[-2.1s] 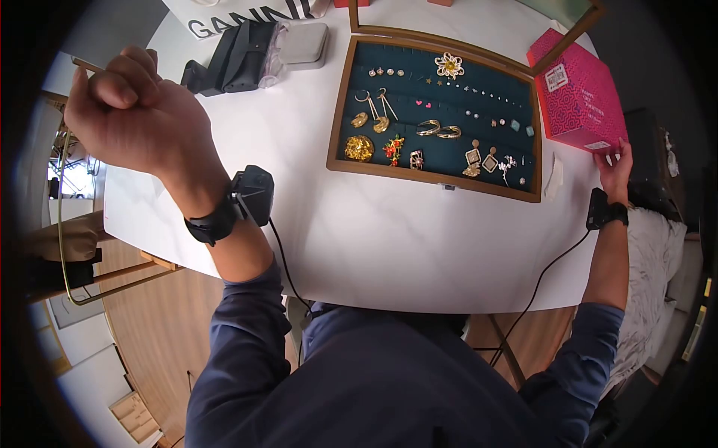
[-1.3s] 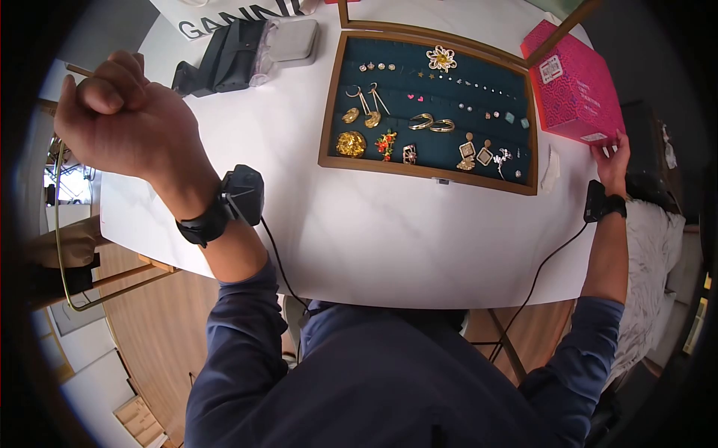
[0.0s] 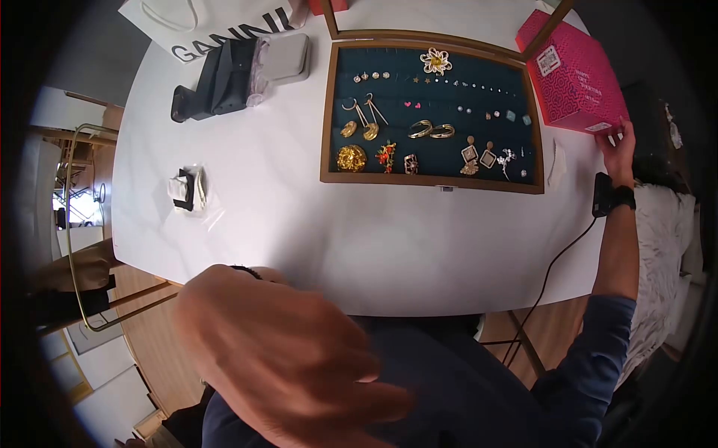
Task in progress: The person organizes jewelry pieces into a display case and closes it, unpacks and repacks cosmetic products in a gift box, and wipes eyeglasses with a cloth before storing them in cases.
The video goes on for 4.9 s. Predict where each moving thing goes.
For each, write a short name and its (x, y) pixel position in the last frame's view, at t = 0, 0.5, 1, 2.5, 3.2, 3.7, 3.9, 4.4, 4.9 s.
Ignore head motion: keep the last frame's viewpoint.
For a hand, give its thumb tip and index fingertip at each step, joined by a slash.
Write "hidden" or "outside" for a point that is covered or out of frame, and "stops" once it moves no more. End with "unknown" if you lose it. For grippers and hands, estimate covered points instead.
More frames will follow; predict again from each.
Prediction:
left hand: (376, 416)/outside (48, 115)/(90, 124) (277, 99)/(275, 115) (265, 100)/(272, 109) (264, 99)/(273, 106) (262, 98)/(272, 107) (265, 100)/(272, 106) (220, 9)/outside outside
right hand: (621, 117)/(616, 116) (621, 116)/(617, 117) (620, 115)/(616, 117) (622, 116)/(617, 116) (621, 116)/(617, 116) (621, 115)/(617, 115) (622, 115)/(617, 115) (638, 59)/(632, 53) (598, 15)/(586, 7)

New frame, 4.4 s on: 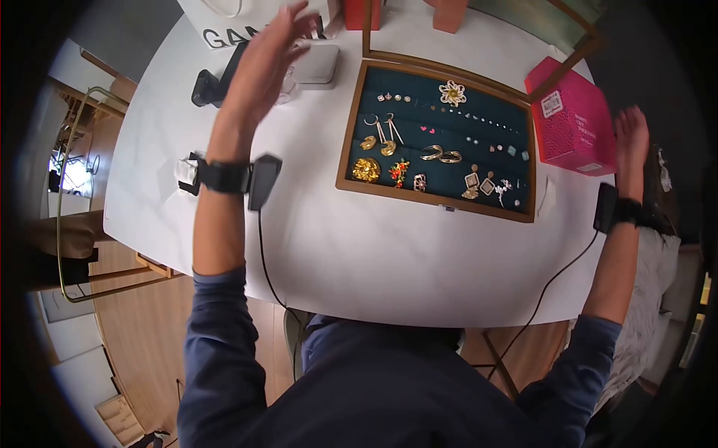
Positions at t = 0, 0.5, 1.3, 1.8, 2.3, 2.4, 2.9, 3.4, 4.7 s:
wooden jewelry display case with glass lid: (441, 138) (442, 141) (438, 137) (444, 135) (446, 84) stops
pink patterned gift box lid: (574, 119) (574, 119) (574, 119) (574, 119) (574, 119) (574, 119) (574, 119) (578, 118) (463, 228)
crumpled white tissue: (546, 198) (546, 198) (546, 198) (546, 198) (544, 204) (544, 205) (542, 210) (590, 247) hidden
left hand: (283, 4)/outside outside (353, 217)/(329, 171) (360, 183)/(389, 150) (374, 116)/(398, 88) (375, 111)/(398, 83) (531, 169)/(559, 146) (576, 171)/(583, 156) (406, 192)/(425, 184)
right hand: (635, 108)/(630, 102) (603, 68)/(594, 59) (526, 235)/(536, 202) (522, 222)/(525, 196) (520, 152)/(521, 130) (519, 145)/(520, 122) (542, 225)/(545, 207) (598, 253)/(595, 243) (554, 262)/(540, 232)

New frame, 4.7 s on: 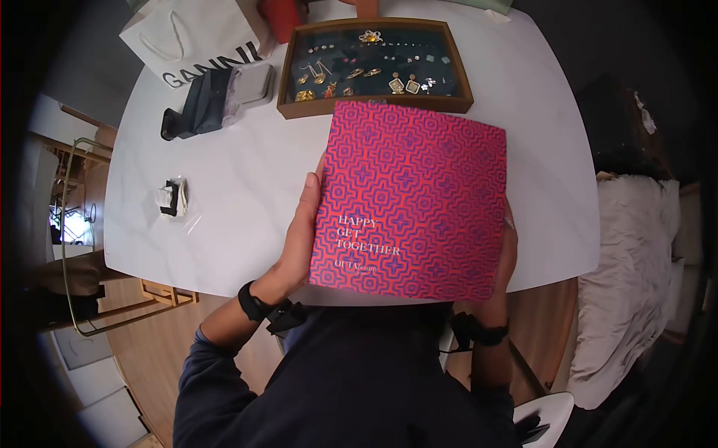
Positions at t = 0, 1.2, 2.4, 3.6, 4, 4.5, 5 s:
pink patterned gift box lid: (409, 202) (405, 197) (404, 202) (403, 202) (403, 202) (404, 203) (388, 96)
left hand: (309, 169)/(344, 163) (313, 178)/(333, 160) (295, 198)/(336, 190) (282, 211)/(311, 181) (275, 217)/(313, 191) (273, 218)/(311, 192) (234, 67)/(290, 60)
right hand: (507, 214)/(489, 188) (496, 201)/(479, 175) (491, 225)/(485, 200) (494, 232)/(491, 200) (497, 234)/(496, 197) (502, 235)/(503, 191) (558, 131)/(541, 93)

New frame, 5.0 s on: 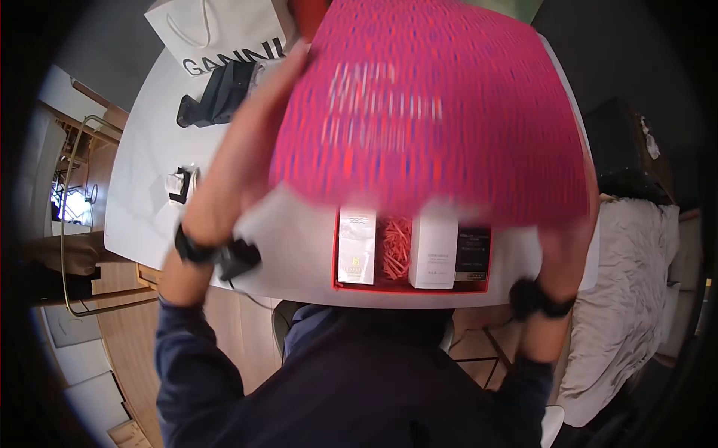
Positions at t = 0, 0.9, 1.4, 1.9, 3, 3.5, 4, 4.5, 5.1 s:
pink patterned gift box lid: (432, 106) (412, 63) stops
crumpled white tissue: hidden (511, 147) (486, 61) (451, 58) stops
pair of tall white and black cosmetic boxes: (451, 252) (451, 252) (451, 252) (451, 252) (457, 218) (457, 213) (488, 213) (553, 147) (532, 214)
left hand: (285, 57)/(335, 60) (322, 74)/(325, 54) (309, 167)/(310, 133) (423, 258)/(425, 239) (435, 243)/(433, 229) (452, 233)/(449, 220) (482, 219)/(480, 216) (557, 143)/(556, 148) (513, 224)/(531, 194)
right hand: (571, 152)/(558, 117) (509, 128)/(498, 128) (483, 33)/(483, 18) (506, 242)/(499, 197) (501, 254)/(501, 206) (508, 236)/(503, 199) (509, 246)/(525, 193) (586, 171)/(580, 138) (562, 203)/(570, 174)

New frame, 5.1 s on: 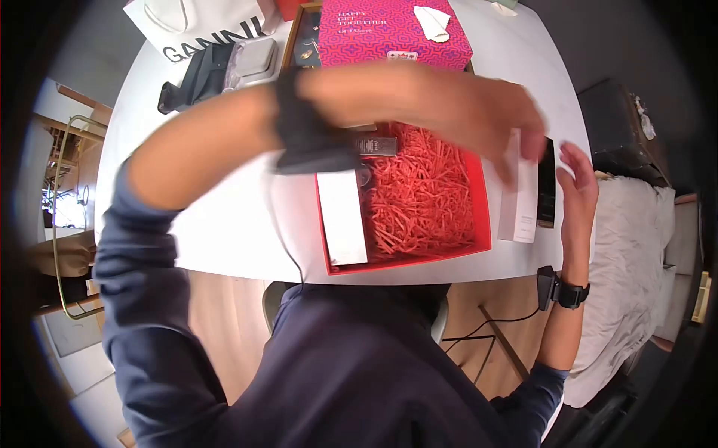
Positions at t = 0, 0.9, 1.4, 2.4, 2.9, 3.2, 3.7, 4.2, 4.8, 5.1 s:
white cosmetic box with gold print: (342, 217) (337, 212) (275, 204) (362, 96) (234, 141) (225, 134) stops
pair of small gold and gray cosmetic boxes: (376, 143) (336, 130) (339, 132) (499, 117) (485, 131) stops
small jar with silver lid: hidden hidden hidden hidden (359, 176) (359, 176) (359, 176) (363, 180) (364, 141) (276, 126)
left hand: (504, 188)/(523, 157) (343, 224)/(358, 223) (279, 225)/(309, 219) (374, 37)/(400, 65) (238, 131)/(235, 119) (278, 177)/(289, 158) (355, 159)/(360, 142) (349, 177)/(376, 162) (327, 155)/(363, 142) (277, 131)/(292, 113)
right hand: (557, 172)/(565, 142) (378, 135)/(363, 115) (373, 140)/(359, 119) (499, 151)/(512, 105) (486, 146)/(490, 119) (493, 123)/(496, 91) (503, 95)/(491, 75) (441, 169)/(427, 156) (445, 144)/(436, 132) (358, 175)/(345, 162)

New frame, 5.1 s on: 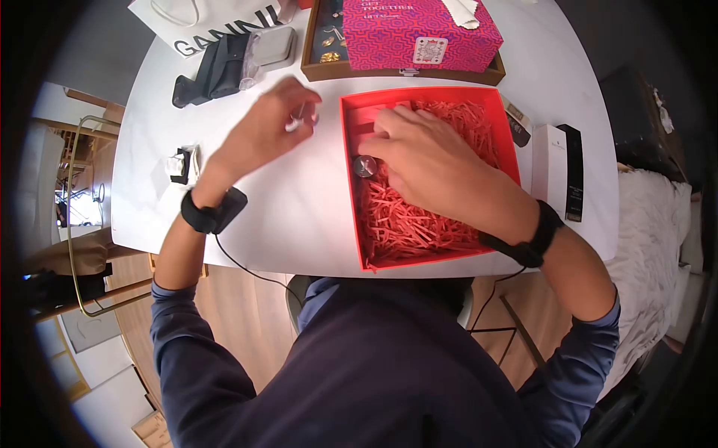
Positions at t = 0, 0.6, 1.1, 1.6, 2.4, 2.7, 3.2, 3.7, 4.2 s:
small jar with silver lid: (301, 116) (308, 135) stops
smaller jar with silver lid: (365, 166) (376, 161) (320, 83) (324, 101) stops
small red box with ribbon bow: (362, 125) (362, 125) (362, 125) (362, 125) (382, 129) (489, 91) (392, 123) (245, 123) (280, 188)
left hand: (303, 121)/(318, 102) (299, 127)/(302, 103) (337, 98)/(345, 69) (322, 109)/(322, 97) (335, 115)/(328, 86) (293, 103)/(286, 77) (344, 184)/(304, 85) (244, 153)/(237, 119) (282, 214)/(261, 186)
right hand: (391, 167)/(377, 153) (390, 170)/(378, 150) (339, 82)/(338, 70) (433, 121)/(423, 108) (396, 124)/(399, 120) (540, 79)/(511, 79) (441, 111)/(426, 92) (502, 107)/(481, 94) (466, 215)/(442, 196)

